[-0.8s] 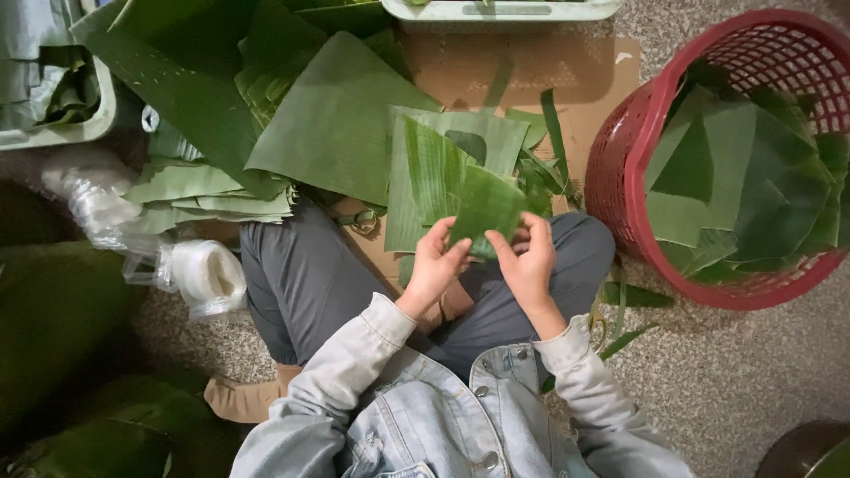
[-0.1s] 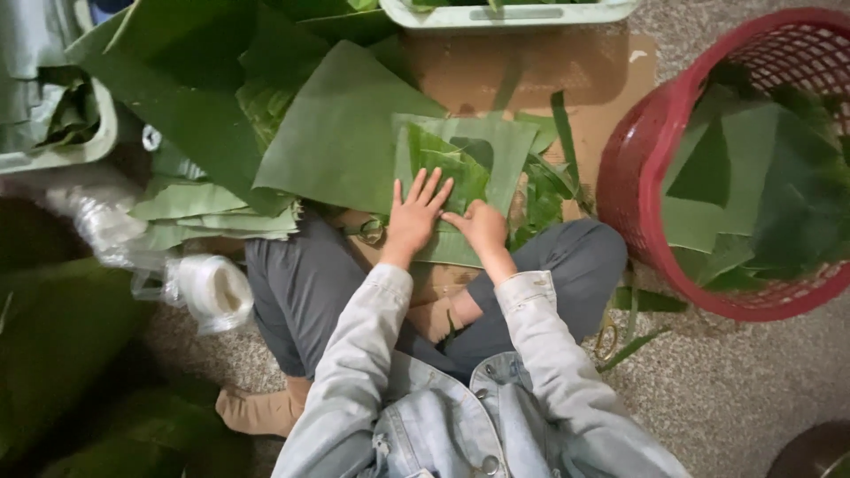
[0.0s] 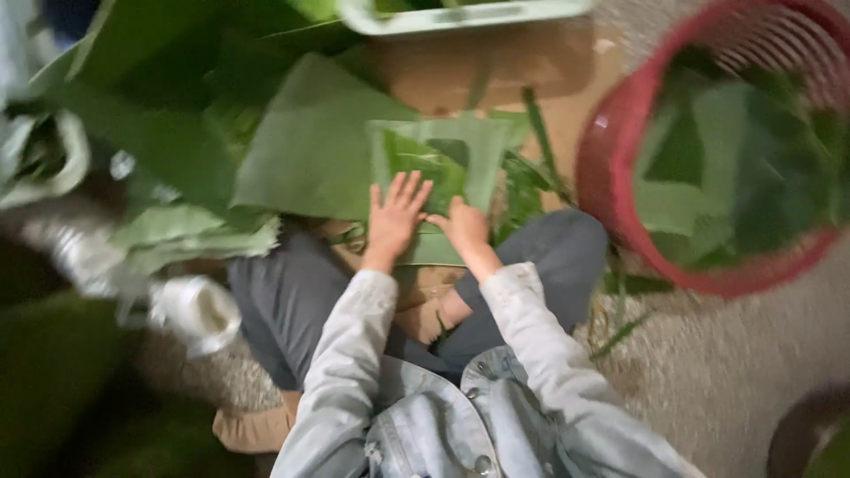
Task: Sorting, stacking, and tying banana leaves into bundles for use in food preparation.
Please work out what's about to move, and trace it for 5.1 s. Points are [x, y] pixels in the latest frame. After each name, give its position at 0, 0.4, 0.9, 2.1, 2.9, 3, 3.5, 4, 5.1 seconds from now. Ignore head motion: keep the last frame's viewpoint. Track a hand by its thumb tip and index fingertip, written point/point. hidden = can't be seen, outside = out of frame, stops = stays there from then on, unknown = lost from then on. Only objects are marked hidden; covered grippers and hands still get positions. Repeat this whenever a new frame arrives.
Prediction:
stack of cut banana leaves: [436, 179] [436, 179] [436, 179] [436, 179] [436, 179] [436, 179] [436, 179] [434, 186] [562, 291]
large pale banana leaf sheets: hidden [792, 169] [754, 162] [791, 198] [691, 152] stops
narrow banana leaf strip: hidden hidden hidden hidden [482, 177] [433, 165] [440, 188] [424, 186] [555, 335]
right hand: [430, 220]/[457, 223] [649, 161]/[651, 153] [713, 157]/[708, 164] outside [441, 223]/[449, 209] [424, 228]/[424, 217] [437, 206]/[448, 198] [458, 200]/[478, 187] [615, 323]/[614, 317]

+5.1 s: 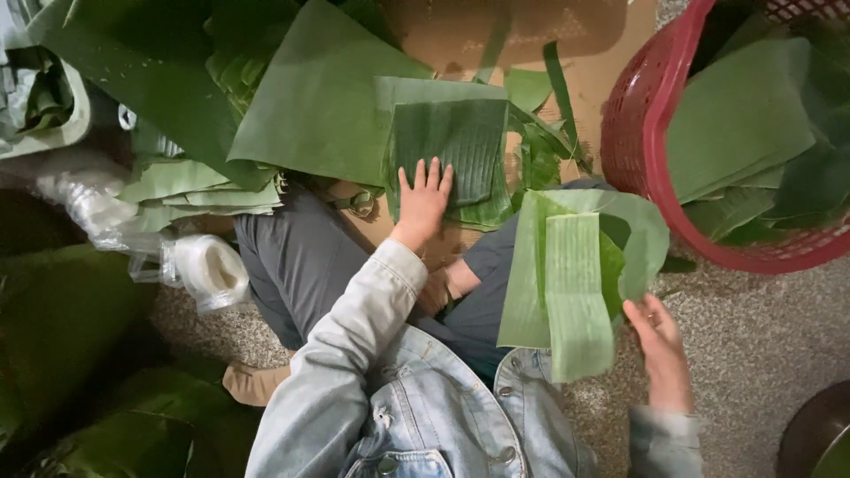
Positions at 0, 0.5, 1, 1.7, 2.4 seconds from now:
square ribbed banana leaf sheet: [450, 149] [446, 124] [472, 206] [459, 307] [492, 319]
left hand: [432, 206]/[449, 166] [430, 175]/[432, 171] [406, 189]/[397, 136] [423, 267]/[437, 269] [452, 306]/[463, 297]
right hand: [627, 299]/[626, 293] [581, 234]/[596, 203] [510, 199]/[507, 180] [519, 301]/[489, 296] [495, 316]/[483, 297]

